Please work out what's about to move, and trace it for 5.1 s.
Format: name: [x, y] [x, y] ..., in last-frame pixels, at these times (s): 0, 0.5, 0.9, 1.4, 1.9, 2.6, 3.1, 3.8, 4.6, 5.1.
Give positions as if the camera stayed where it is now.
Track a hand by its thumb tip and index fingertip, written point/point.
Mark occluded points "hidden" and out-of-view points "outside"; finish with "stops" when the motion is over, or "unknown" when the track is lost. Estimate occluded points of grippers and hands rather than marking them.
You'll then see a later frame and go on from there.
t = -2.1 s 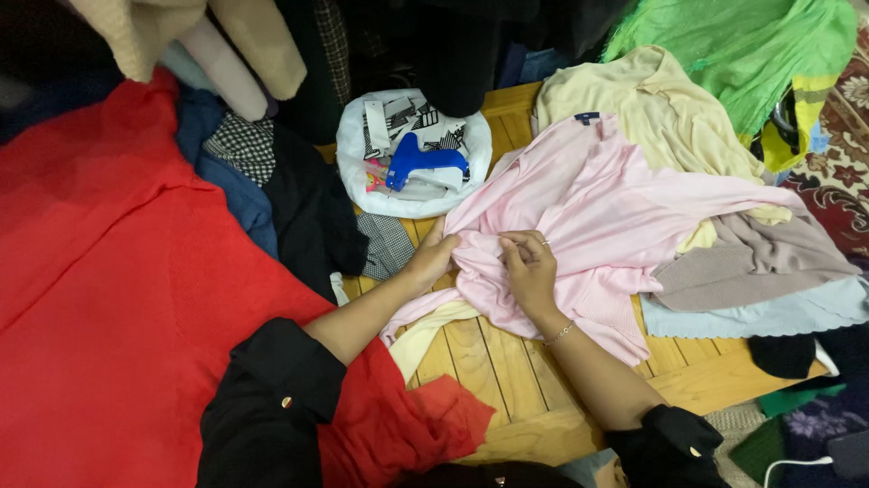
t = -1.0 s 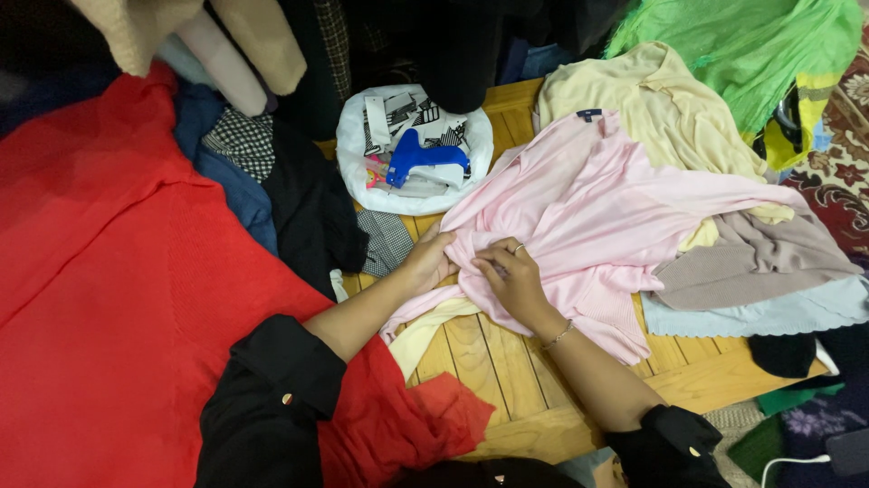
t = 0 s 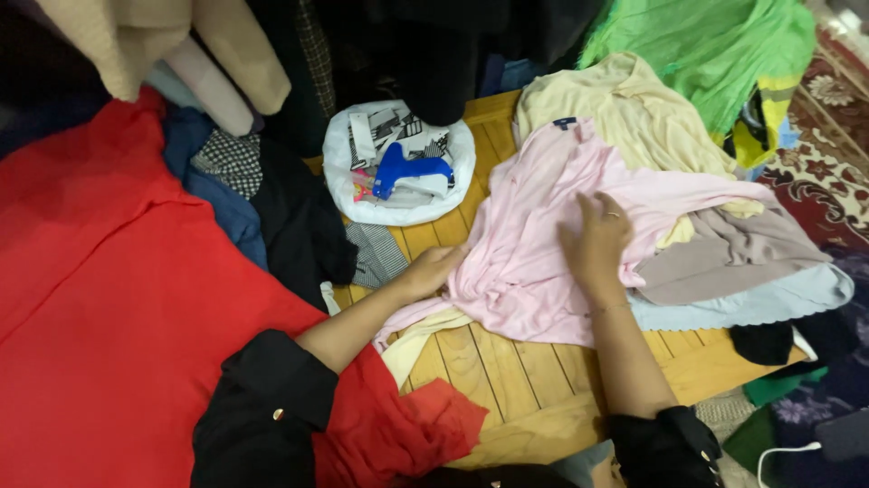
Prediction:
light pink cardigan: [546, 237] [523, 269] [452, 330] [458, 327] [445, 330] [444, 339] [445, 340] [441, 332] stops
blue tagging gun: [403, 168] [403, 168] [403, 168] [403, 168] [403, 168] [403, 168] [403, 168] [399, 169] [492, 181] [498, 186]
left hand: [466, 247]/[475, 257] [398, 259]/[413, 261] [370, 318]/[372, 312] [435, 248]/[430, 241] [360, 267]/[358, 258] [429, 284]/[444, 266] [430, 284]/[443, 266] [426, 281]/[438, 262] [425, 195]/[420, 182] [418, 181]/[424, 159]
right hand: [566, 227]/[582, 198] [579, 233]/[577, 226] [489, 358]/[481, 360] [529, 273]/[554, 247] [513, 245]/[511, 236] [462, 236]/[458, 235] [461, 249]/[460, 244] [403, 200]/[405, 154] [467, 185]/[471, 185] [479, 198]/[475, 186]

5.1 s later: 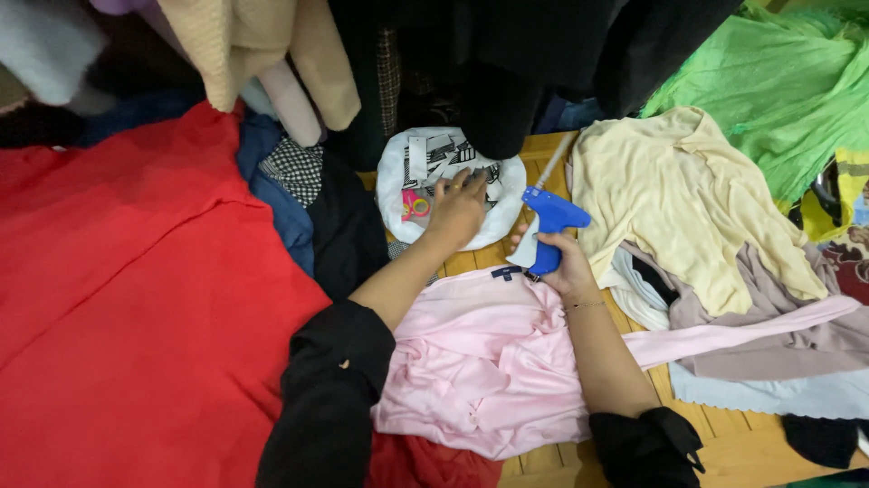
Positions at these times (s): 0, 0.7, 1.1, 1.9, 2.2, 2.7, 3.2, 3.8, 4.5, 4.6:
blue tagging gun: [551, 222] [526, 248] [522, 252] [524, 252] [523, 253] [551, 275] [567, 282] [570, 280] [570, 287] [571, 288]
black and white striped tag: hidden [471, 219] [473, 241] [470, 230] [470, 247] [505, 261] [538, 287] [544, 285] [540, 293] [541, 294]
left hand: [474, 208]/[483, 187] [463, 214]/[468, 215] [471, 224]/[476, 221] [473, 226]/[484, 197] [480, 236]/[497, 202] [508, 248]/[518, 210] [515, 246]/[518, 235] [505, 277]/[501, 271] [513, 256]/[519, 253] [513, 255]/[519, 253]
right hand: [535, 234]/[532, 221] [511, 251]/[495, 248] [506, 257]/[491, 257] [508, 258]/[494, 255] [507, 262]/[492, 259] [538, 276]/[518, 254] [552, 284]/[537, 275] [560, 281]/[538, 282] [546, 294]/[544, 285] [547, 293]/[549, 286]

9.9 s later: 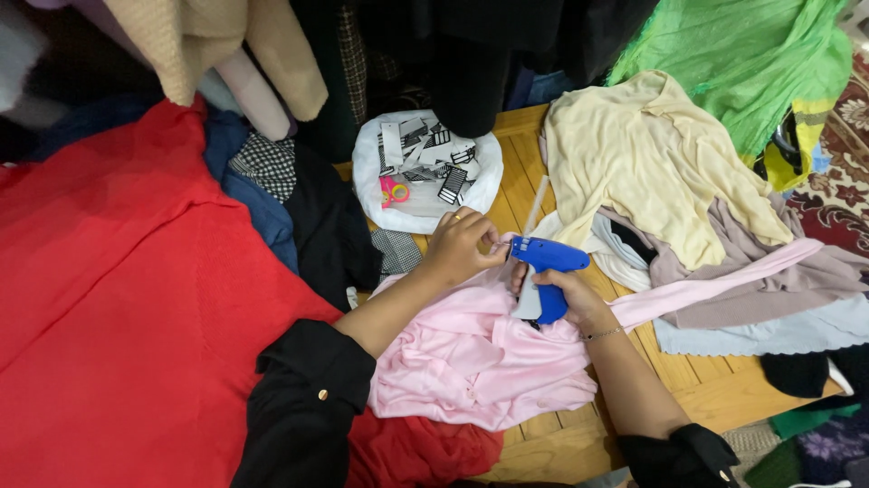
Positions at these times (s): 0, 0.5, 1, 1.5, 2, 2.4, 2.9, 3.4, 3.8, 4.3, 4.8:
black and white striped tag: hidden hidden hidden hidden hidden hidden hidden [501, 251] [497, 249] [481, 253] [483, 261]
left hand: [505, 246]/[492, 242] [500, 250]/[500, 245] [500, 252]/[501, 247] [500, 251]/[502, 245] [500, 251]/[501, 246] [500, 248]/[500, 241] [502, 240]/[499, 237] [500, 239]/[498, 237] [494, 239]/[491, 237] [480, 228]/[484, 206] [500, 235]/[502, 234]
right hand: [521, 276]/[514, 268] [522, 280]/[510, 283] [516, 277]/[505, 286] [522, 275]/[518, 291] [519, 274]/[519, 291] [522, 272]/[521, 286] [529, 268]/[527, 284] [528, 268]/[527, 285] [532, 268]/[531, 284] [539, 265]/[535, 278] [531, 269]/[530, 284]

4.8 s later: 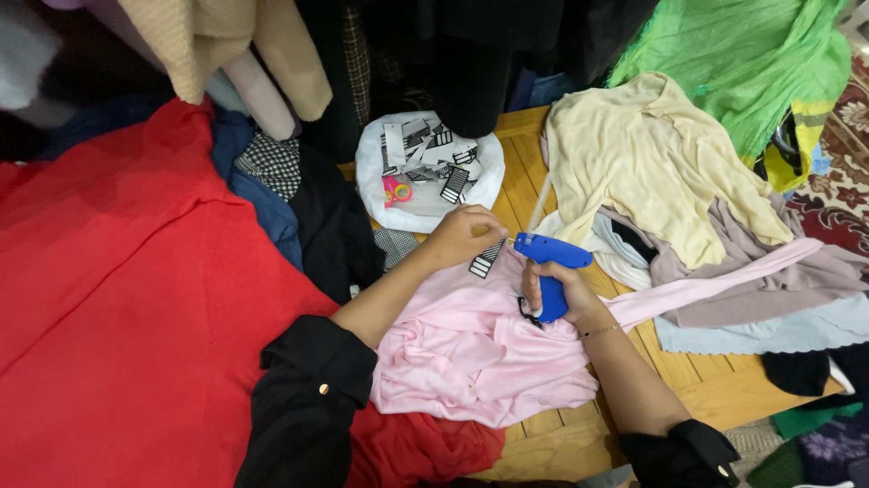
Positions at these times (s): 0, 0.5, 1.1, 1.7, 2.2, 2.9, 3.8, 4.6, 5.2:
light pink cardigan: [481, 338] [482, 338] [481, 338] [483, 336] [483, 336] [482, 330] [492, 317] [490, 324] [472, 352]
blue tagging gun: [551, 260] [551, 262] [549, 264] [495, 207] [431, 162] stops
left hand: [503, 233]/[505, 232] [500, 243]/[502, 237] [501, 245]/[503, 239] [450, 185]/[451, 183] [392, 175]/[392, 173] [432, 180]/[432, 168] [465, 232]/[463, 222] [465, 236]/[442, 242] [439, 335]/[432, 316]
right hand: [534, 266]/[532, 281] [533, 268]/[531, 284] [528, 269]/[517, 280] [561, 246]/[530, 237] [558, 248]/[533, 235] [540, 251]/[538, 244] [622, 226]/[624, 226] [558, 247]/[556, 231] [511, 314]/[507, 298]

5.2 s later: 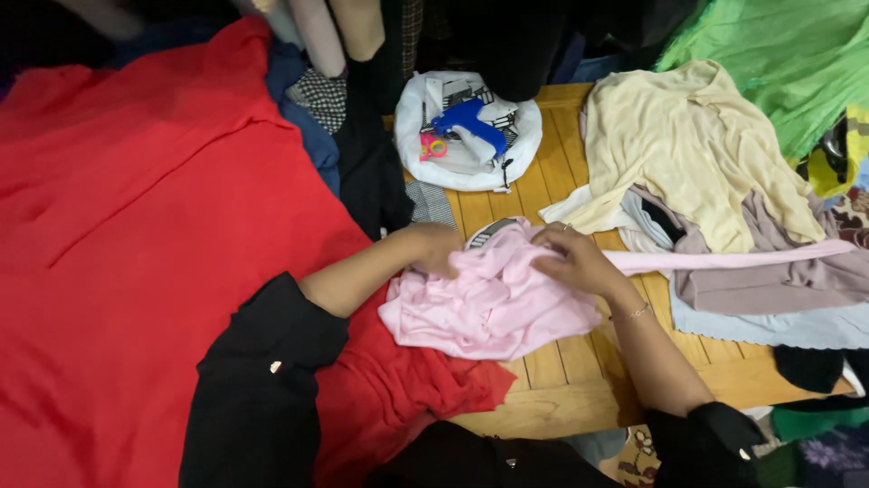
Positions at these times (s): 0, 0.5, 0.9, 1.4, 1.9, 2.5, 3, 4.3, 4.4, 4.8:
light pink cardigan: [492, 296] [444, 274] [292, 278] [181, 251] [188, 248] [191, 191] [218, 198] [162, 220] [155, 216] [86, 180]
left hand: [460, 281]/[455, 265] [420, 215]/[429, 199] [226, 209]/[245, 200] outside outside outside [87, 137]/[53, 105] [73, 277]/[65, 254] [53, 294]/[42, 260] [106, 246]/[115, 256]
right hand: [533, 268]/[531, 253] [456, 223]/[449, 201] [283, 212]/[264, 189] [142, 158]/[130, 116] [229, 104]/[204, 73] [209, 33]/outside [223, 83]/[244, 38] [177, 364]/[196, 357] [170, 357]/[172, 361] [210, 141]/[220, 167]

